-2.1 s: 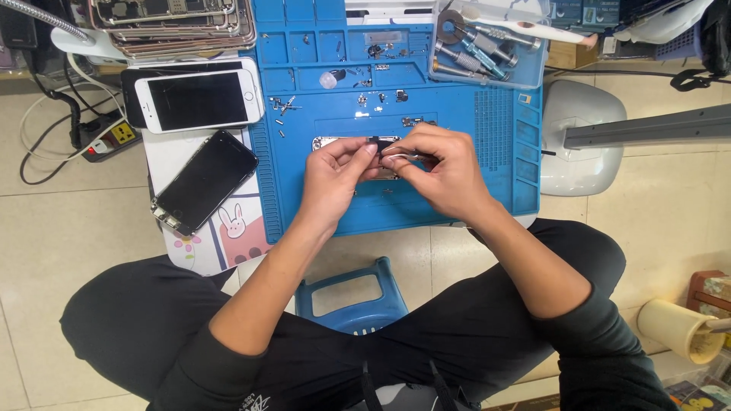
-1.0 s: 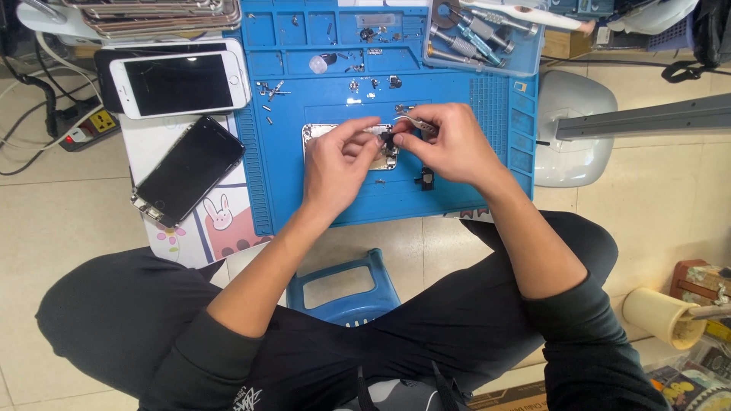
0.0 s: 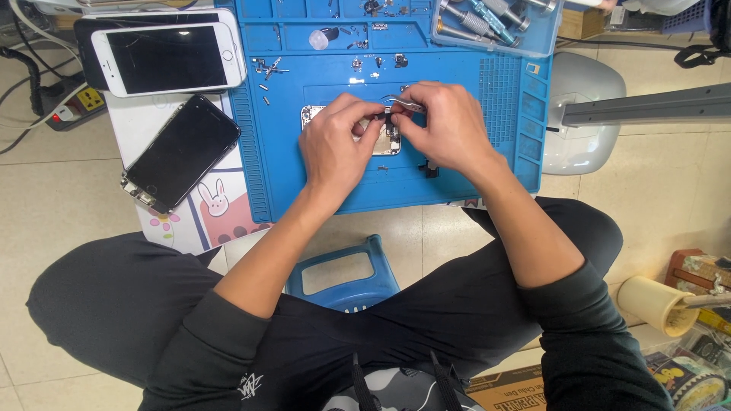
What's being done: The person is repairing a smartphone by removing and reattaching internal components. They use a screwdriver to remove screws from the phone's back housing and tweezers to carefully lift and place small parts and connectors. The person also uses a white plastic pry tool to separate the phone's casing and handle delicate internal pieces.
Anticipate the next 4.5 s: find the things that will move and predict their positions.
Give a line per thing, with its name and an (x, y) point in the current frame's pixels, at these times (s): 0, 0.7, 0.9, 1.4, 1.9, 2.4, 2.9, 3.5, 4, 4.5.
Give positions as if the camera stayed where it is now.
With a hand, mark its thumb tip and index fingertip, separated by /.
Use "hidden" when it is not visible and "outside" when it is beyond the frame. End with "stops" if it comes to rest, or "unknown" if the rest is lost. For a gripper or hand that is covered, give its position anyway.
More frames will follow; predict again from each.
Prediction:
gold phone back housing: (351, 130) (351, 130) (351, 130) (351, 130) (351, 130) (351, 130) (351, 130) (357, 133) (354, 144) (172, 79)
curved metal tweezers: (411, 106) (418, 105) (419, 102) (424, 100) (423, 104) (427, 74) (410, 111) (409, 109) (418, 55) (328, 33)
small black flex cable part: (387, 123) (390, 116) (389, 115) (388, 117) (390, 120) (285, 147) (276, 145) stops
left hand: (375, 121)/(382, 110) (379, 120)/(382, 109) (379, 121)/(382, 110) (378, 124)/(381, 113) (375, 126)/(382, 112) (267, 140)/(283, 133) (264, 130)/(282, 119) (347, 146)/(359, 109) (356, 132)/(354, 120) (94, 23)/outside
right hand: (401, 116)/(400, 114) (401, 127)/(399, 105) (401, 127)/(399, 100) (407, 115)/(401, 97) (408, 112)/(401, 117) (411, 73)/(397, 86) (391, 140)/(398, 104) (393, 140)/(395, 108) (385, 69)/(382, 44) (304, 43)/(331, 49)

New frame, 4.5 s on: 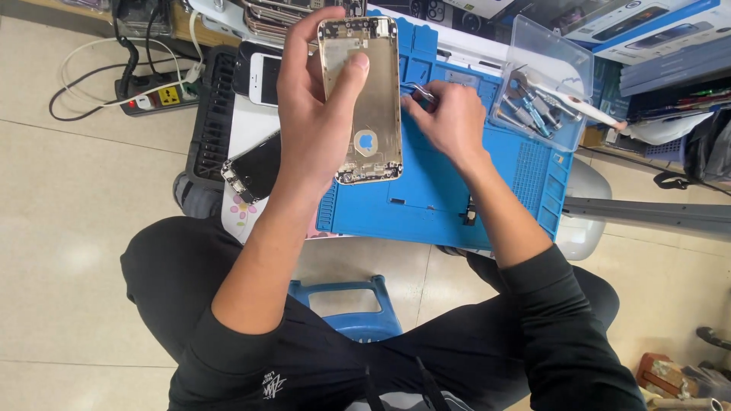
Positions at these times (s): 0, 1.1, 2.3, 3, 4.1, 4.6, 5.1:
gold phone back housing: (361, 100) (360, 101) (417, 167) (442, 206) (438, 192) stops
curved metal tweezers: (425, 96) (424, 94) (499, 118) (505, 187) (495, 172) stops
left hand: (358, 58)/(345, 16) (345, 53)/(322, 24) (419, 134)/(414, 102) (470, 172)/(478, 171) (458, 162)/(461, 162) (458, 166)/(459, 163) (448, 167)/(448, 133)
right hand: (405, 98)/(421, 108) (425, 100)/(422, 98) (467, 113)/(474, 114) (477, 173)/(478, 172) (490, 171)/(486, 165) (489, 173)/(485, 167) (493, 169)/(488, 165)

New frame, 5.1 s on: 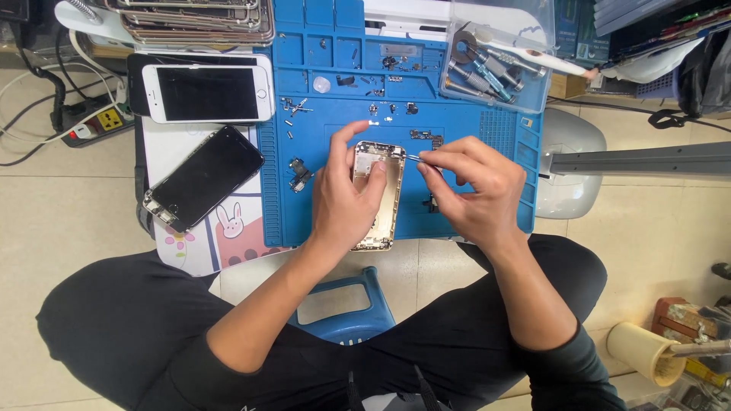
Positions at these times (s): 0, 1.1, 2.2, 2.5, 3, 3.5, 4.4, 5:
gold phone back housing: (378, 196) (379, 206) (380, 211) (379, 211) (373, 206) (376, 210) (377, 215) (380, 216)
curved metal tweezers: (432, 163) (420, 168) (421, 167) (418, 166) (477, 143) (429, 173) (416, 177) (409, 174)
left hand: (379, 164)/(371, 126) (383, 162)/(385, 156) (380, 167)/(387, 157) (380, 166)/(386, 157) (366, 157)/(371, 147) (380, 169)/(384, 156) (383, 174)/(389, 164) (387, 179)/(391, 164)
right hand: (426, 161)/(418, 158) (416, 163)/(410, 164) (415, 162)/(411, 161) (414, 162)/(409, 161) (467, 133)/(464, 125) (416, 164)/(415, 158) (413, 169)/(408, 166) (409, 168)/(405, 166)

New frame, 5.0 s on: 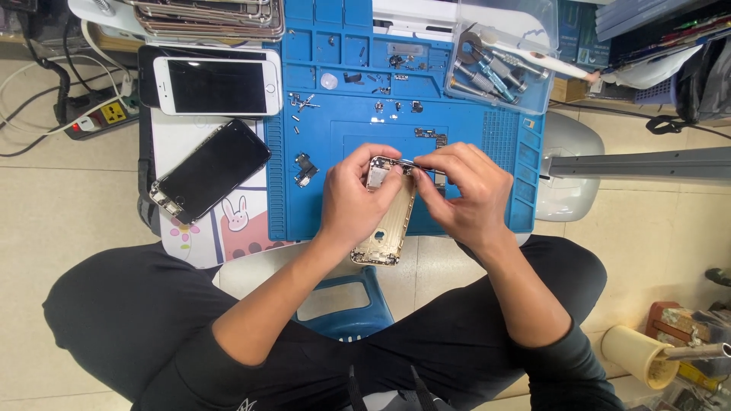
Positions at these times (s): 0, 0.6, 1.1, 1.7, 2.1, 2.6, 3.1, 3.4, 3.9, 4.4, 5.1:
gold phone back housing: (386, 211) (382, 209) (382, 211) (379, 209) (380, 214) (394, 247) (387, 218) (397, 222) (387, 227) (377, 221) (377, 226)
curved metal tweezers: (421, 166) (428, 165) (422, 169) (496, 142) (489, 167) (495, 178) stops
small black flex cable part: (305, 170) (305, 170) (305, 170) (305, 170) (305, 170) (305, 170) (296, 167) (305, 177) (457, 141) (413, 193) (400, 196)
left hand: (394, 174)/(398, 160) (391, 172)/(395, 160) (393, 174)/(394, 160) (383, 168)/(390, 154) (384, 169)/(393, 157) (413, 192)/(413, 179) (395, 178)/(379, 147) (409, 186)/(398, 158) (409, 197)/(399, 170) (391, 213)/(399, 167) (395, 215)/(410, 169)
right hand: (416, 164)/(413, 161) (422, 163)/(418, 162) (416, 165)/(413, 162) (485, 137)/(484, 131) (494, 173)/(492, 165) (367, 171)/(374, 166) (306, 197)/(317, 179) (298, 178)/(308, 167) (463, 134)/(463, 128) (418, 186)/(414, 177) (401, 191)/(399, 187)

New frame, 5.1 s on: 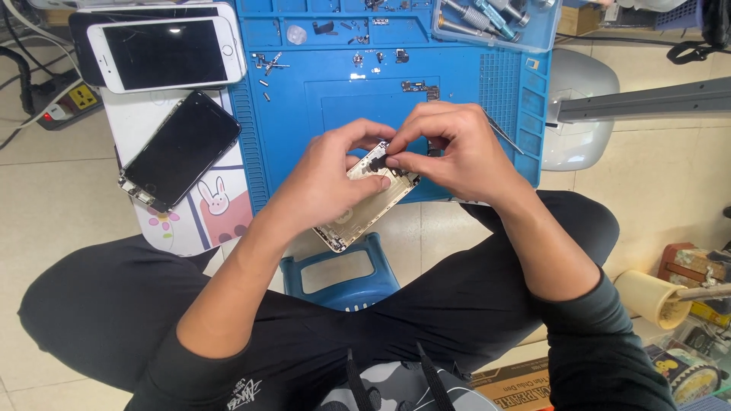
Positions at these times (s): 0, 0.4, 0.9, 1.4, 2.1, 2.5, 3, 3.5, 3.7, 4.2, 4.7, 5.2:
gold phone back housing: (365, 198) (368, 183) (366, 172) (364, 173) (363, 173) (365, 174) (362, 171) (354, 147) (354, 147) (352, 148) (352, 153) (373, 172)
small black flex cable part: (385, 163) (380, 141) (372, 125) (365, 125) (366, 127) (366, 125) (365, 124) (365, 114) (367, 116) (367, 117) (365, 119) (374, 121)
left hand: (384, 184)/(397, 131) (377, 161)/(384, 104) (371, 139)/(373, 93) (370, 136)/(371, 95) (370, 136)/(374, 99) (368, 127)/(374, 101) (371, 131)/(371, 100) (367, 128)/(358, 102) (367, 128)/(367, 110) (365, 128)/(367, 110) (366, 132)/(359, 99) (370, 128)/(370, 106)
right hand: (387, 157)/(384, 153) (413, 107)/(407, 98) (391, 135)/(387, 106) (388, 130)/(382, 111) (389, 129)/(380, 120) (391, 129)/(381, 121) (389, 126)/(376, 121) (391, 124)/(379, 113) (388, 127)/(378, 117) (387, 128)/(376, 118) (393, 128)/(381, 124) (392, 124)/(379, 110)

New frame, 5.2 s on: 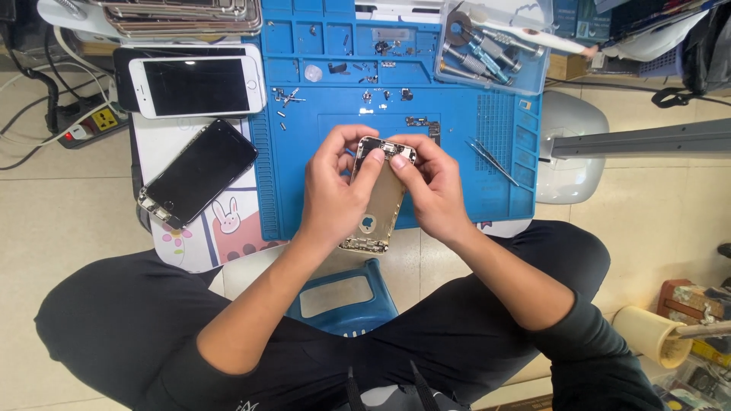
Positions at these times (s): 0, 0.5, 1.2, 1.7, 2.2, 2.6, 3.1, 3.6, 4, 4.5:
gold phone back housing: (378, 196) (402, 211) (403, 213) (400, 208) (398, 202) (392, 199) (386, 202) (383, 191) (383, 164) (380, 170)
small black flex cable part: (380, 151) (398, 173) (401, 180) (400, 170) (396, 160) (390, 156) (394, 162) (392, 149) (403, 134) (395, 141)
left hand: (377, 157)/(377, 137) (397, 180)/(394, 162) (409, 180)/(404, 169) (405, 173)/(403, 153) (385, 166)/(392, 142) (380, 163)/(383, 140) (379, 157)/(389, 149) (391, 159)/(382, 123) (395, 183)/(407, 143) (401, 189)/(401, 156)
right hand: (397, 153)/(385, 141) (415, 170)/(402, 162) (418, 178)/(407, 175) (419, 170)/(410, 169) (416, 161)/(407, 163) (412, 153)/(402, 157) (406, 161)/(394, 165) (411, 154)/(399, 158) (413, 151)/(406, 154) (408, 158)/(402, 162)

